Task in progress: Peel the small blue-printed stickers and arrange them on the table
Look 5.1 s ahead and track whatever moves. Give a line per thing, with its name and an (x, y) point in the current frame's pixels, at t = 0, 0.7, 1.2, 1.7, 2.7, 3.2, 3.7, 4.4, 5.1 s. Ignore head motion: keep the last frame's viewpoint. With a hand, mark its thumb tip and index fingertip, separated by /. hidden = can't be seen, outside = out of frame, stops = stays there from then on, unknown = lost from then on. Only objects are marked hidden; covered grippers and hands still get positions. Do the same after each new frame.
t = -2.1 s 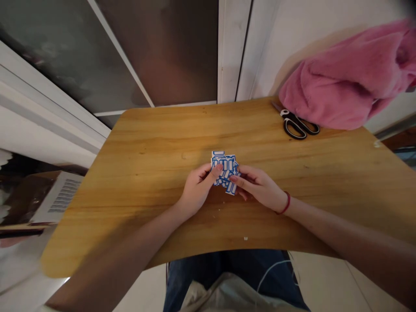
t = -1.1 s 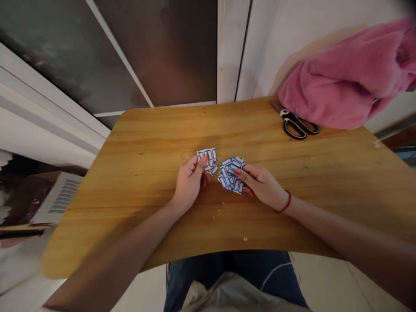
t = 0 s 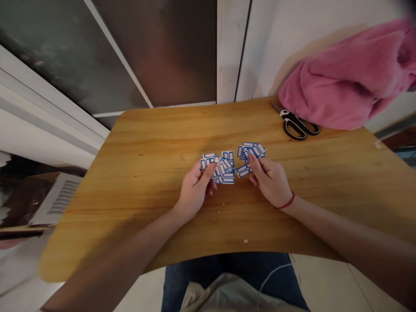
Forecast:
bunch of blue-printed stickers: (229, 166) (230, 180) (230, 186) (226, 175) (229, 176) (226, 168) (229, 171) (226, 175) (223, 170)
left hand: (215, 164)/(214, 172) (228, 172)/(225, 178) (230, 178)/(218, 186) (224, 167)/(215, 179) (225, 170)/(221, 186) (216, 165)/(212, 178) (223, 171)/(220, 176) (223, 169)/(222, 176) (218, 164)/(216, 176)
right hand: (247, 158)/(256, 182) (232, 185)/(241, 196) (231, 194)/(239, 202) (244, 165)/(249, 178) (229, 178)/(234, 180) (240, 165)/(248, 182) (242, 162)/(246, 179) (236, 171)/(237, 178) (249, 155)/(254, 172)

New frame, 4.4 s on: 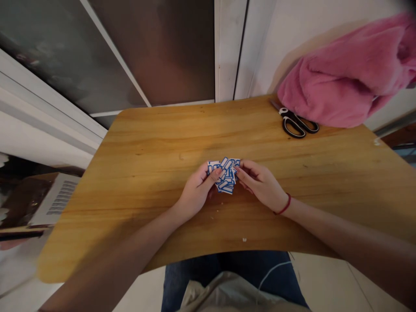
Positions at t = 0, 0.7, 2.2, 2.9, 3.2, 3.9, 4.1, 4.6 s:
bunch of blue-printed stickers: (225, 174) (222, 169) (224, 171) (225, 171) (225, 171) (221, 167) stops
left hand: (222, 168)/(221, 175) (217, 163)/(215, 175) (221, 168)/(221, 180) (222, 169)/(218, 176) (220, 165)/(219, 176) (212, 160)/(213, 166) (207, 156)/(207, 164) (209, 158)/(209, 164)
right hand: (235, 170)/(236, 177) (248, 154)/(253, 171) (232, 173)/(236, 184) (233, 172)/(235, 183) (231, 173)/(237, 185) (232, 172)/(238, 185) stops

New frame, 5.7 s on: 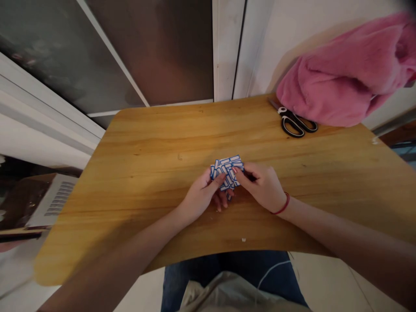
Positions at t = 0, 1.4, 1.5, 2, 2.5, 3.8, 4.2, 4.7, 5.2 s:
bunch of blue-printed stickers: (227, 172) (221, 169) (216, 165) (226, 174) (223, 176) (208, 164) stops
small blue-printed sticker piece: (229, 193) (229, 193) (229, 193) (229, 193) (229, 193) (237, 186) stops
left hand: (226, 171)/(225, 178) (217, 165)/(216, 170) (214, 162)/(213, 169) (227, 173)/(224, 179) (228, 175)/(223, 178) (211, 161)/(205, 169) stops
right hand: (234, 170)/(240, 180) (229, 177)/(234, 186) (229, 175)/(234, 185) (232, 172)/(245, 188) (234, 175)/(244, 189) (236, 191)/(240, 179) (236, 190)/(239, 177) (236, 190)/(239, 178) (236, 189)/(240, 180)

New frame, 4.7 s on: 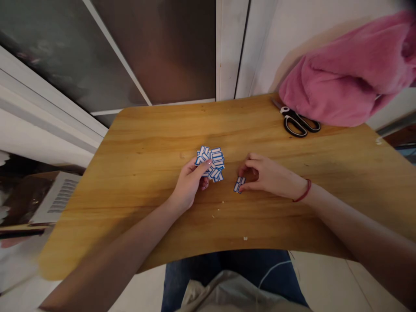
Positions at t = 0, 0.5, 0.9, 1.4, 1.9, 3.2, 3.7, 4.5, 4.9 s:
bunch of blue-printed stickers: (211, 163) (211, 163) (211, 163) (211, 163) (211, 162) (227, 176) (229, 177) (229, 181) (226, 177)
small blue-printed sticker piece: (239, 185) (240, 185) (239, 184) (237, 187) (240, 192) (237, 169) hidden hidden hidden
left hand: (213, 160)/(208, 168) (213, 160)/(208, 167) (214, 161)/(208, 168) (214, 161)/(208, 168) (215, 161)/(208, 168) (231, 175)/(227, 176) (232, 176)/(227, 187) (231, 174)/(228, 192) (226, 171)/(225, 176)
right hand: (238, 189)/(241, 177) (238, 188)/(242, 180) (242, 187)/(240, 176) (242, 185)/(242, 182) (237, 197)/(237, 192) (232, 174)/(239, 169) (229, 174)/(236, 170) (230, 178)/(242, 192) (227, 186)/(240, 194)

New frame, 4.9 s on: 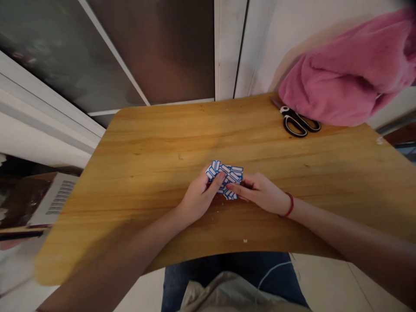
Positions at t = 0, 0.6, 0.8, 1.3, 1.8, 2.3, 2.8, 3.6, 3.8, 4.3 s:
bunch of blue-printed stickers: (225, 179) (222, 174) (224, 169) (233, 174) (229, 182) (229, 174) (228, 178) (228, 177) (228, 175) (229, 172)
left hand: (225, 172)/(224, 177) (217, 164)/(215, 185) (207, 158)/(209, 175) (231, 179)/(230, 195) (228, 175)/(229, 195) (223, 169)/(221, 185) (224, 175)/(224, 197) (227, 174)/(222, 193) (226, 172)/(221, 191) (224, 172)/(218, 189)
right hand: (227, 187)/(240, 196) (231, 178)/(237, 189) (235, 173)/(243, 185) (239, 170)/(247, 183) (232, 180)/(237, 191) (237, 169)/(244, 183) (235, 171)/(244, 185) (237, 169)/(244, 181) (239, 167)/(247, 179) (244, 162)/(248, 174)

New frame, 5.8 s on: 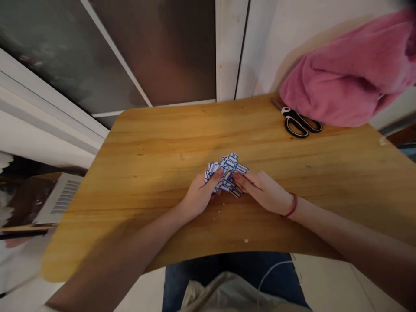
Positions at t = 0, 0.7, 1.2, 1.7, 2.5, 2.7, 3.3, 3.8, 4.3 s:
bunch of blue-printed stickers: (226, 174) (230, 175) (227, 175) (232, 177) (229, 180) (221, 176) (223, 177) (232, 183) (201, 163)
left hand: (224, 169)/(220, 187) (230, 178)/(224, 192) (228, 174)/(219, 193) (232, 171)/(230, 191) (233, 174)/(226, 185) (228, 169)/(222, 181) (229, 168)/(225, 183) (241, 179)/(234, 194) (213, 162)/(204, 170)
right hand: (232, 177)/(241, 191) (229, 196)/(251, 209) (239, 165)/(243, 174) (240, 163)/(257, 181) (235, 169)/(255, 183) (247, 155)/(262, 175) (228, 182)/(251, 191) (235, 163)/(256, 181) (234, 194)/(233, 174)

